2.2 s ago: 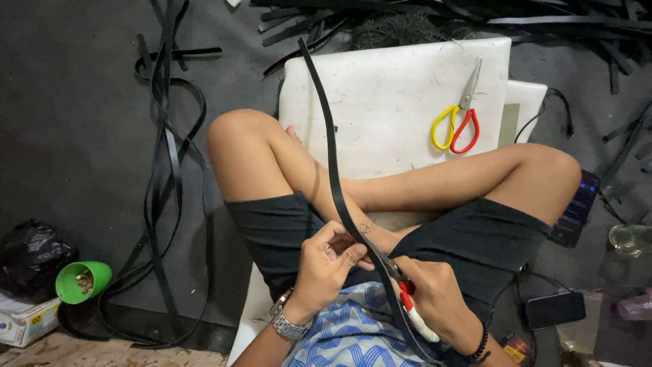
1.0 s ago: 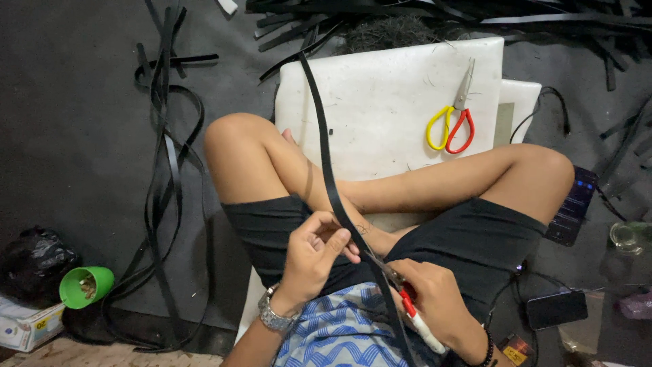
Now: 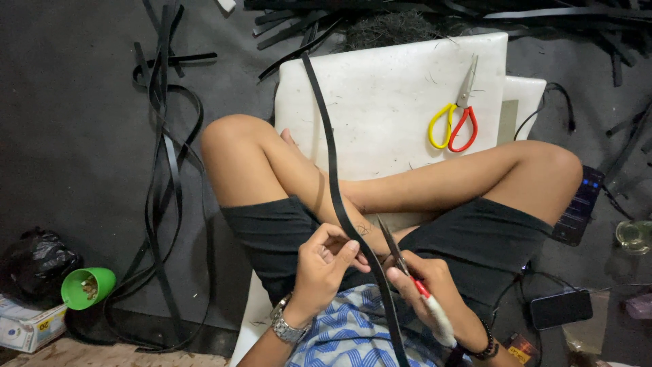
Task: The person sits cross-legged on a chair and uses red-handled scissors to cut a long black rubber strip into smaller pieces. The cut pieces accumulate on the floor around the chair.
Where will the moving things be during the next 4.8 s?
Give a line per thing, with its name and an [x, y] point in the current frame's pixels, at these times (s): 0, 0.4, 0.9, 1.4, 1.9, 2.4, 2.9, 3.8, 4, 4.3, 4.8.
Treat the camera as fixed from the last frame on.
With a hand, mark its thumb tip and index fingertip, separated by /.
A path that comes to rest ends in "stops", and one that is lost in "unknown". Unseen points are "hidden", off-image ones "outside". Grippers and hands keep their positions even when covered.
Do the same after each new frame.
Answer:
long black rubber strip: [341, 214] [350, 213] [338, 217] [336, 219] [339, 221] [336, 217] [353, 226] stops
scissors with red and white handles: [417, 283] [424, 303] [402, 292] [400, 292] [400, 290] [448, 339] [420, 290] [410, 282] stops
left hand: [356, 243]/[352, 245] [353, 227]/[352, 226] [355, 238]/[349, 239] [352, 242]/[347, 242] [357, 245]/[350, 247] [315, 199]/[311, 198] [367, 247]/[361, 249] [356, 226]/[351, 228] [356, 227]/[352, 228] [361, 235]/[357, 235] [367, 244]/[364, 243]
right hand: [388, 274]/[393, 280] [397, 292]/[408, 303] [388, 280]/[395, 280] [386, 280]/[393, 278] [400, 282]/[398, 288] [422, 345]/[429, 344] [397, 285]/[407, 286] [394, 272]/[405, 274] [405, 271]/[405, 277] [393, 273]/[399, 269] [389, 272]/[397, 268]

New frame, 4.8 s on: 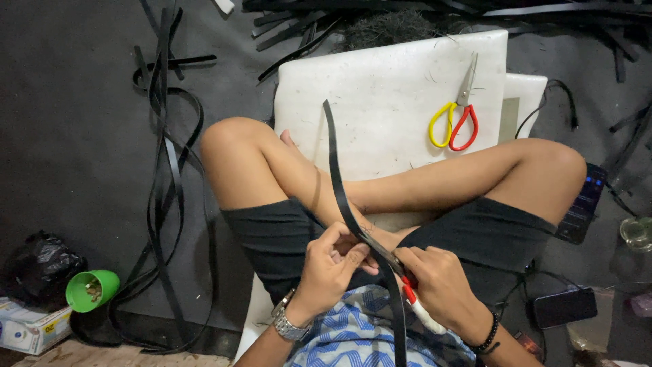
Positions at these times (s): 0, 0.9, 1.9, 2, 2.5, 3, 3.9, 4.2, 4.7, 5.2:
long black rubber strip: [354, 228] [333, 209] [369, 241] [372, 244] [366, 242] [367, 244] [369, 256] [348, 231] [354, 241] [358, 242]
scissors with red and white handles: [406, 282] [474, 344] [422, 287] [431, 289] [412, 290] [409, 291] [420, 299] [414, 302] [407, 294] [406, 291]
left hand: [367, 246]/[364, 244] [303, 187]/[298, 188] [357, 227]/[357, 229] [356, 226]/[354, 223] [364, 241]/[359, 240] [368, 246]/[363, 243] [350, 234]/[348, 226] [348, 233]/[342, 230] [356, 245]/[352, 242] [365, 249]/[358, 249]
right hand: [390, 273]/[398, 269] [445, 347]/[441, 346] [398, 282]/[412, 287] [403, 281]/[411, 286] [395, 282]/[398, 278] [403, 274]/[403, 275] [391, 287]/[401, 295] [391, 294]/[390, 284] [394, 281]/[402, 281] [393, 278]/[405, 280]

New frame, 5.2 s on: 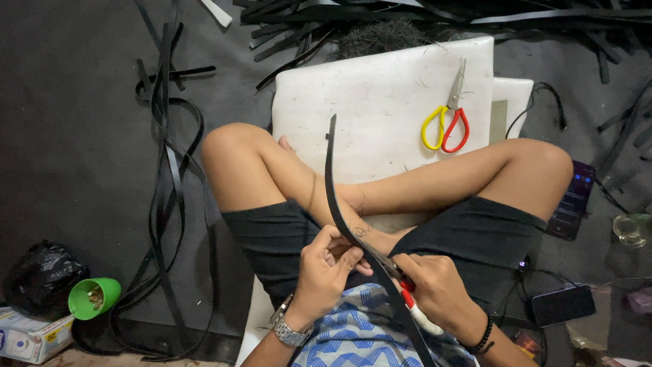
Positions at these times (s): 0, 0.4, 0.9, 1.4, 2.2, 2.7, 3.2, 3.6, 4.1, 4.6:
long black rubber strip: [354, 241] [364, 247] [345, 230] [347, 236] [365, 254] [364, 252] [368, 258] [371, 261] [371, 257] [369, 264]
scissors with red and white handles: [403, 288] [418, 289] [413, 297] [402, 290] [413, 295] [407, 298] [406, 294] [403, 290] [414, 293] [404, 297]
left hand: [361, 247]/[355, 248] [360, 246]/[355, 244] [342, 229]/[338, 224] [353, 243]/[350, 238] [352, 240]/[350, 233] [350, 237]/[345, 232] [358, 246]/[352, 243] [364, 253]/[359, 249] [358, 241]/[353, 237] [339, 229]/[332, 230]
right hand: [390, 275]/[402, 278] [388, 279]/[394, 285] [390, 289]/[392, 284] [387, 279]/[397, 277] [383, 286]/[397, 294] [397, 284]/[392, 281] [401, 280]/[401, 286] [396, 275]/[401, 280] [386, 283]/[390, 287] [392, 289]/[389, 284]

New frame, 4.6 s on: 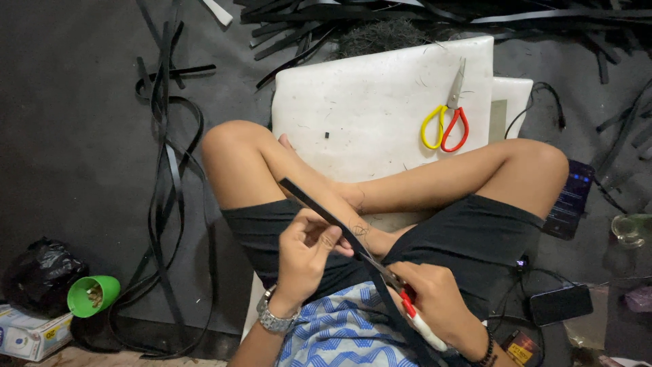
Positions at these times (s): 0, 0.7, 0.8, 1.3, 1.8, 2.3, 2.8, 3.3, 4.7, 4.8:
long black rubber strip: [369, 263] [371, 271] [370, 271] [376, 276] [371, 262] [380, 274] [379, 273] [381, 280] stops
scissors with red and white handles: [403, 296] [398, 291] [397, 290] [400, 287] [410, 290] [406, 292] [403, 289] [399, 286] stops
left hand: [339, 228]/[332, 229] [346, 239]/[340, 237] [346, 239]/[340, 238] [358, 249]/[353, 248] [346, 232]/[344, 229] [351, 234]/[350, 232] [350, 238]/[348, 236] [356, 243]/[355, 241] [371, 260]/[372, 264] [371, 260]/[373, 265]
right hand: [391, 288]/[389, 283] [401, 281]/[394, 294] [400, 281]/[394, 293] [387, 272]/[402, 280] [383, 279]/[389, 285] [390, 277]/[393, 272] [403, 280]/[400, 289] [384, 272]/[395, 274] [391, 268]/[398, 274] [395, 268]/[399, 277]

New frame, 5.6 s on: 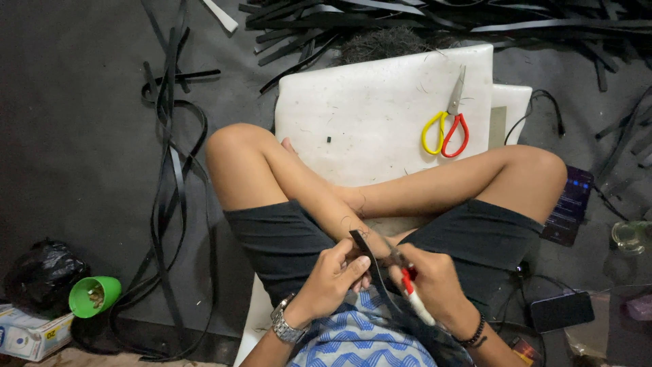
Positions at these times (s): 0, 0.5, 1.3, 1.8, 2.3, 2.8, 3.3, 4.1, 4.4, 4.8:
long black rubber strip: [383, 291] [387, 278] [370, 277] [379, 208] [325, 83] [347, 112] [332, 113] [326, 121] [323, 122] [326, 133]
scissors with red and white handles: [406, 279] [475, 242] [483, 248] [483, 248] [483, 248] [483, 248] [483, 248] [481, 244] [464, 266] [401, 291]
left hand: [368, 257]/[370, 262] [344, 211]/[348, 213] [228, 189]/[236, 175] [244, 268]/[243, 269] [329, 215]/[328, 209] [360, 226]/[358, 226] [359, 228]/[355, 217] [350, 234]/[344, 216] [349, 239]/[342, 219] [361, 250]/[354, 231]
right hand: [400, 268]/[403, 267] [464, 256]/[478, 234] outside/[522, 356] unknown

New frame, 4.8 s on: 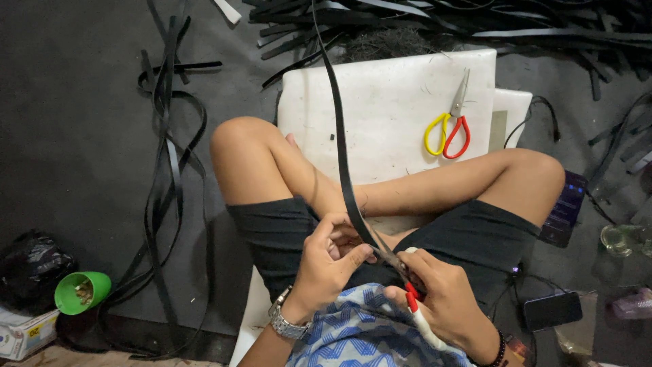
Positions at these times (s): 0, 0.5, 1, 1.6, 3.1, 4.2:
long black rubber strip: [339, 127] [343, 132] [345, 132] [345, 132] [350, 143] [340, 159]
scissors with red and white handles: [410, 288] [408, 291] [407, 294] [406, 295] [423, 287] [405, 300]
left hand: [371, 247]/[363, 227] [373, 247]/[364, 229] [373, 251]/[362, 233] [371, 253]/[361, 236] [359, 226]/[357, 219] [366, 251]/[359, 246]
right hand: [389, 292]/[394, 264] [385, 291]/[395, 272] [387, 286]/[405, 286] [387, 286]/[403, 287] [395, 278]/[397, 283] [385, 294]/[392, 282]

